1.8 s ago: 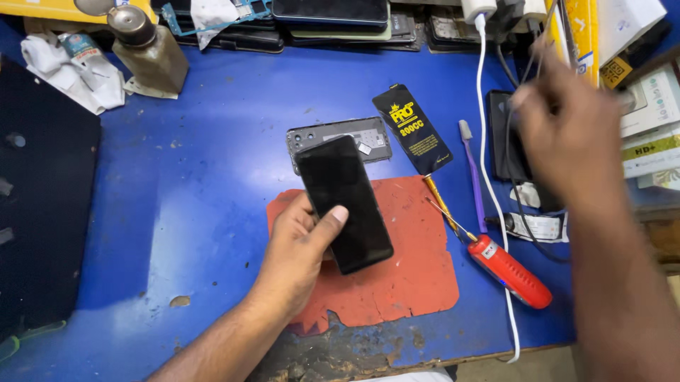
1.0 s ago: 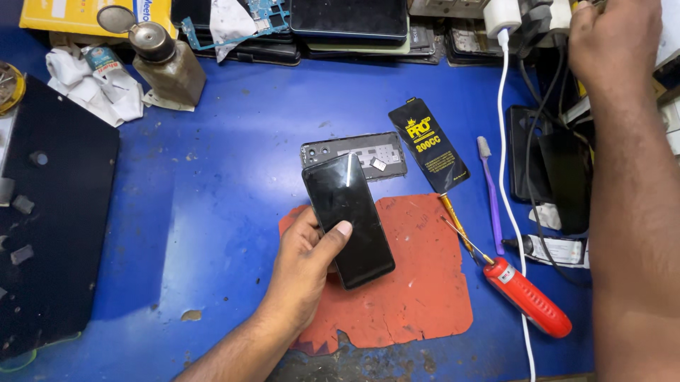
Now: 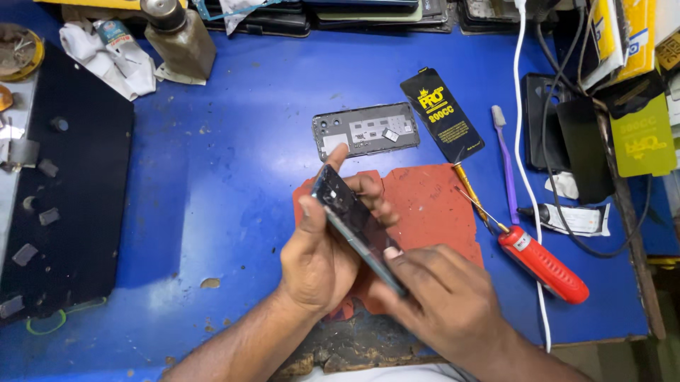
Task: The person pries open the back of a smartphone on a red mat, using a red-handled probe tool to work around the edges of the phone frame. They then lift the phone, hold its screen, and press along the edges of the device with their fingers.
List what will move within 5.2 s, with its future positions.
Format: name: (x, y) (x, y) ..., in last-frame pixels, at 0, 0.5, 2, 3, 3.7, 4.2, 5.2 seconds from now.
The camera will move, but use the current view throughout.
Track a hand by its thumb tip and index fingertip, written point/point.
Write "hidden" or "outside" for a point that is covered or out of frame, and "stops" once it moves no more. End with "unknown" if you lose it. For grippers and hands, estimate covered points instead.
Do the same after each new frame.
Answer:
black smartphone with teal frame: (359, 231) (369, 273) (360, 221) (358, 216) (359, 217) (360, 218) (360, 210)
left hand: (298, 197)/(347, 151) (314, 205)/(416, 218) (347, 201)/(324, 147) (360, 206)/(313, 166) (364, 209)/(316, 170) (369, 210)/(318, 172) (382, 233)/(349, 182)
right hand: (381, 298)/(395, 260) (432, 225)/(445, 194) (402, 279)/(405, 253) (417, 265)/(427, 223) (417, 267)/(428, 249) (420, 267)/(430, 258) (387, 229)/(407, 206)

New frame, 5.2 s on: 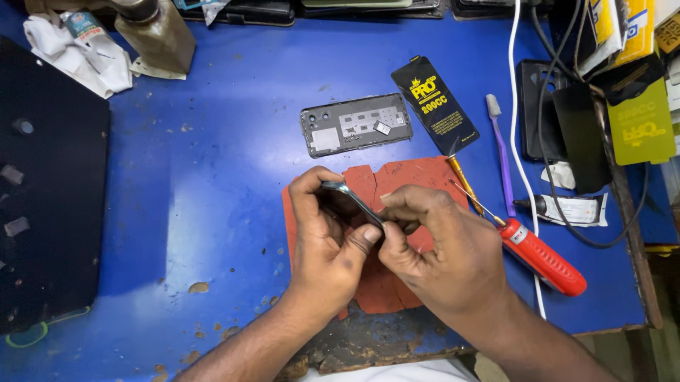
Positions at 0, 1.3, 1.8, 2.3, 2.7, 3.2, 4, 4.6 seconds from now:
black smartphone with teal frame: (352, 207) (366, 217) (380, 227) (382, 229) (383, 220) (381, 222) (394, 233) (397, 240)
left hand: (375, 229)/(339, 177) (367, 237)/(375, 194) (378, 245)/(391, 203) (377, 243)/(394, 198) (377, 236)/(373, 181) (374, 238)/(370, 188) (380, 239)/(393, 205) (382, 246)/(402, 211)
right hand: (380, 227)/(400, 203) (403, 232)/(402, 211) (412, 240)/(412, 223) (414, 244)/(415, 227) (423, 232)/(412, 188) (409, 238)/(424, 202) (426, 245)/(449, 224) (433, 253)/(456, 216)

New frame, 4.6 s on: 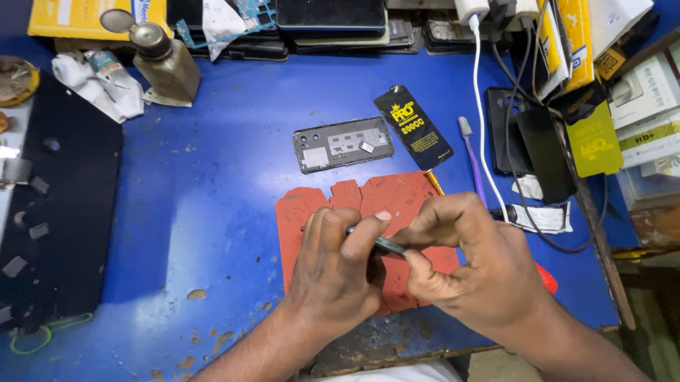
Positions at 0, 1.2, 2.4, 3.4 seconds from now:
black smartphone with teal frame: (378, 243) (334, 239) (393, 237) (395, 251)
left hand: (367, 253)/(379, 214) (323, 236)/(307, 152) (363, 239)/(369, 225) (364, 261)/(360, 249)
right hand: (411, 255)/(428, 220) (382, 292)/(382, 266) (407, 223)/(411, 196) (395, 266)/(407, 235)

